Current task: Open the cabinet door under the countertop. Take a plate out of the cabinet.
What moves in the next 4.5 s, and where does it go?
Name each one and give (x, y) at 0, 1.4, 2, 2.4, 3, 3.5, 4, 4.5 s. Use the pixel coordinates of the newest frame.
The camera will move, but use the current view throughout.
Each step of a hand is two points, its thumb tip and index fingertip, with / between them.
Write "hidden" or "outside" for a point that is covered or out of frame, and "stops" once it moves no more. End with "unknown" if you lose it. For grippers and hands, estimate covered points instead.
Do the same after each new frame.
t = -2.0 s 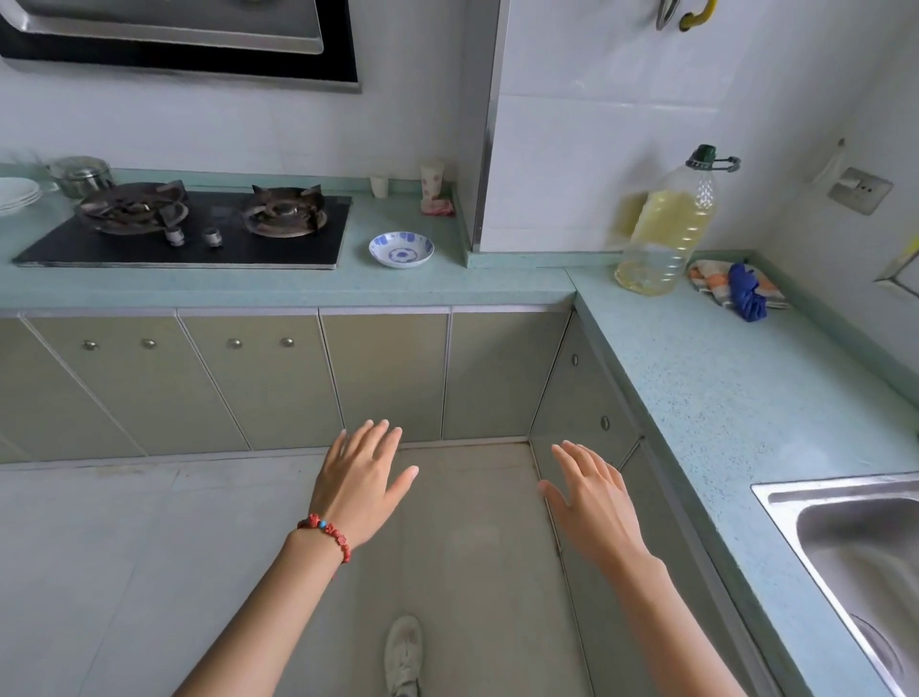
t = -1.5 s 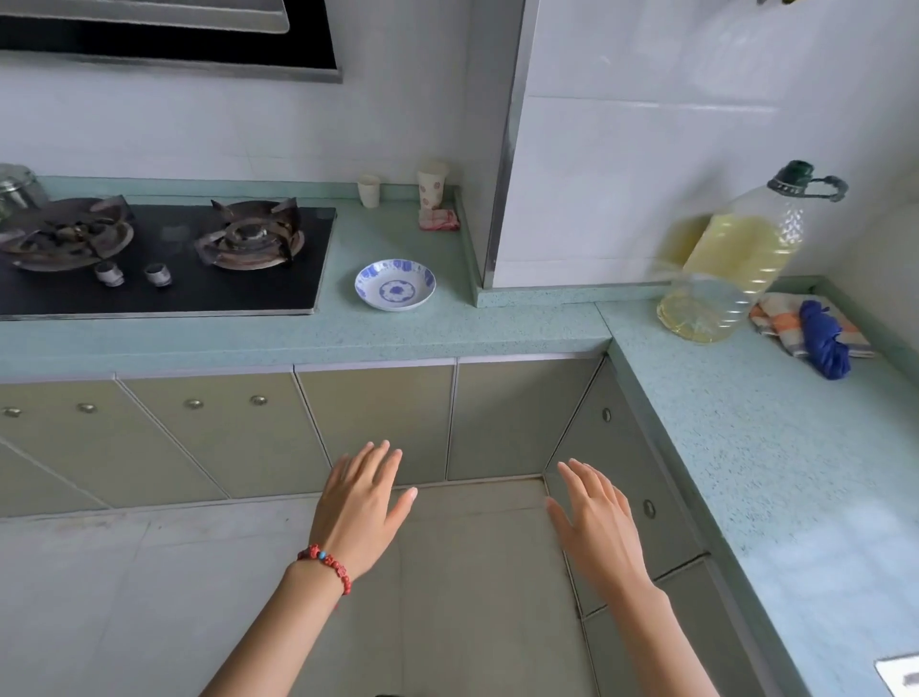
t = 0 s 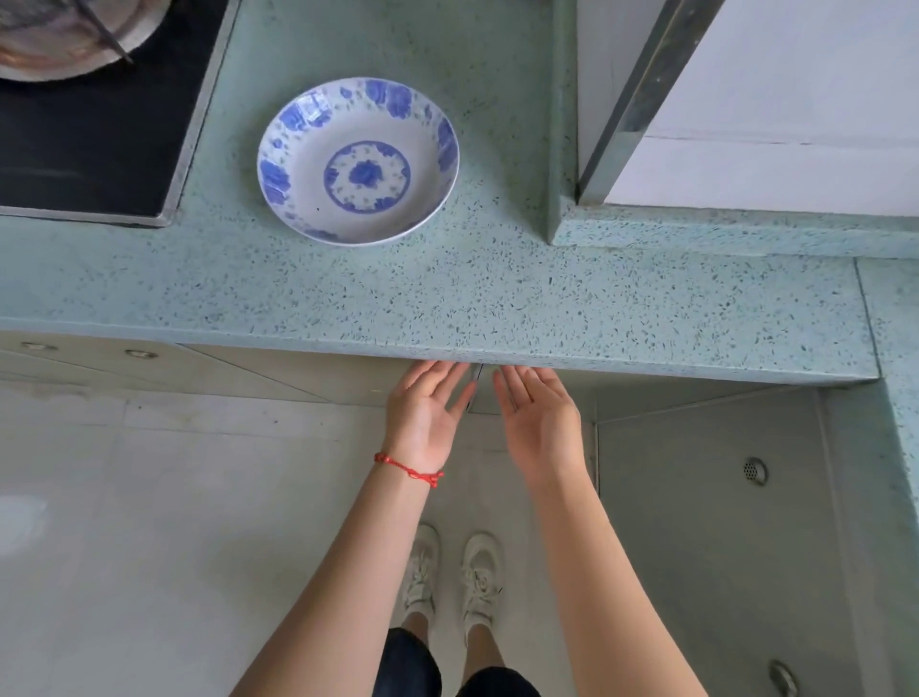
olive-green cabinet door (left-hinged): (352, 379) (309, 449) (281, 463) (254, 469) (189, 475) stops
olive-green cabinet door (right-hinged): (632, 394) (646, 475) (672, 500) (683, 502) (709, 488) stops
left hand: (450, 363)/(452, 345) (332, 596)/(319, 589) (231, 660)/(220, 642) outside/(118, 689) outside (365, 586)/(344, 537) (384, 449)/(370, 422) (400, 378)/(393, 361)
right hand: (519, 375)/(520, 354) (623, 630)/(632, 637) outside outside outside (512, 568)/(530, 530) (473, 441)/(487, 421) (463, 372)/(471, 358)

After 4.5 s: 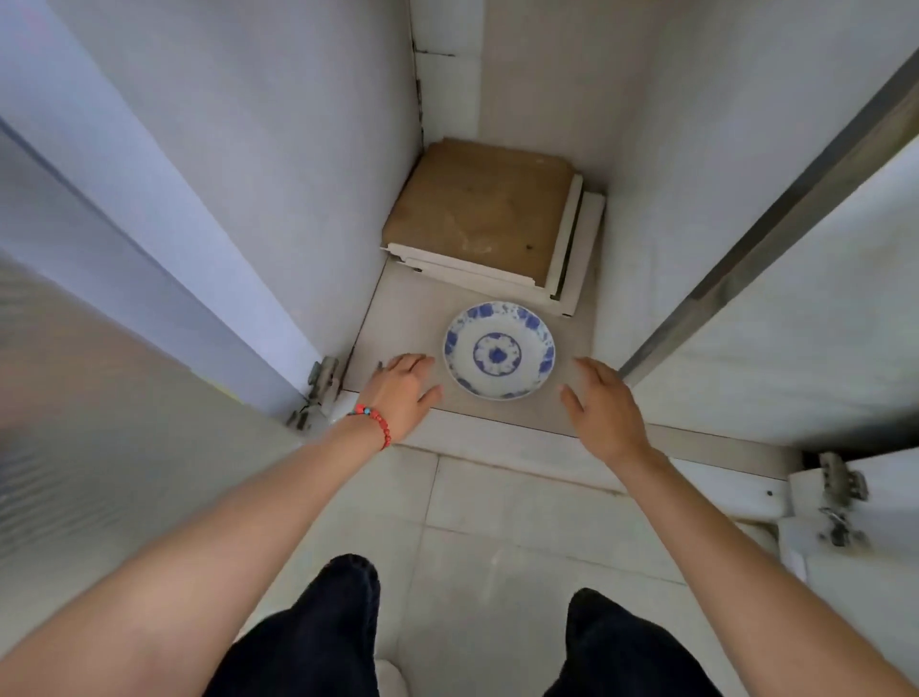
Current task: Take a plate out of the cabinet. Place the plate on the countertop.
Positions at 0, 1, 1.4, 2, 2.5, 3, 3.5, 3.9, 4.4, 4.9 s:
blue-and-white floral plate: (498, 351) (497, 358) (486, 387) (453, 446) hidden hidden hidden hidden hidden hidden
left hand: (437, 384)/(429, 354) (443, 354)/(449, 353) (421, 388)/(427, 373) (324, 452)/(334, 428) unknown
right hand: (562, 387)/(576, 364) (552, 356)/(545, 361) (551, 387)/(542, 383) (584, 443)/(565, 427) unknown

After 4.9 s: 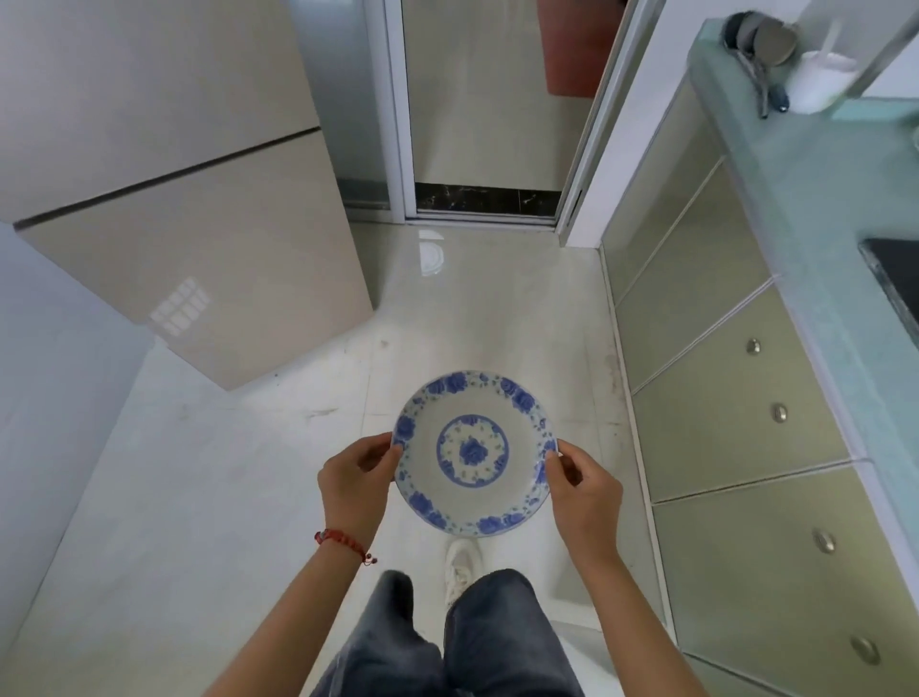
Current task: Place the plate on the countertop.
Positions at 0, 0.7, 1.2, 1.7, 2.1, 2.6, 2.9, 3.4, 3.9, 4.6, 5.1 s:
blue-and-white floral plate: (474, 453) (474, 222) (516, 156) (600, 138) (655, 142) (713, 154) (785, 156) (829, 171) (838, 178) (877, 175) (878, 174)
left hand: (399, 441)/(397, 435) (419, 206)/(420, 205) (470, 139)/(470, 140) (567, 114)/(567, 116) (639, 118)/(644, 117) (698, 126)/(704, 126) (762, 130)/(767, 130) (804, 146)/(809, 143) (818, 152)/(821, 150) (856, 150)/(859, 149) (858, 140)/(857, 141)
right hand: (547, 452)/(538, 444) (528, 229)/(524, 224) (563, 165)/(558, 163) (638, 169)/(632, 148) (674, 180)/(677, 156) (726, 193)/(726, 175) (808, 194)/(805, 177) (854, 204)/(847, 197) (863, 209)/(855, 209) (904, 205)/(897, 203) (905, 191)/(915, 204)

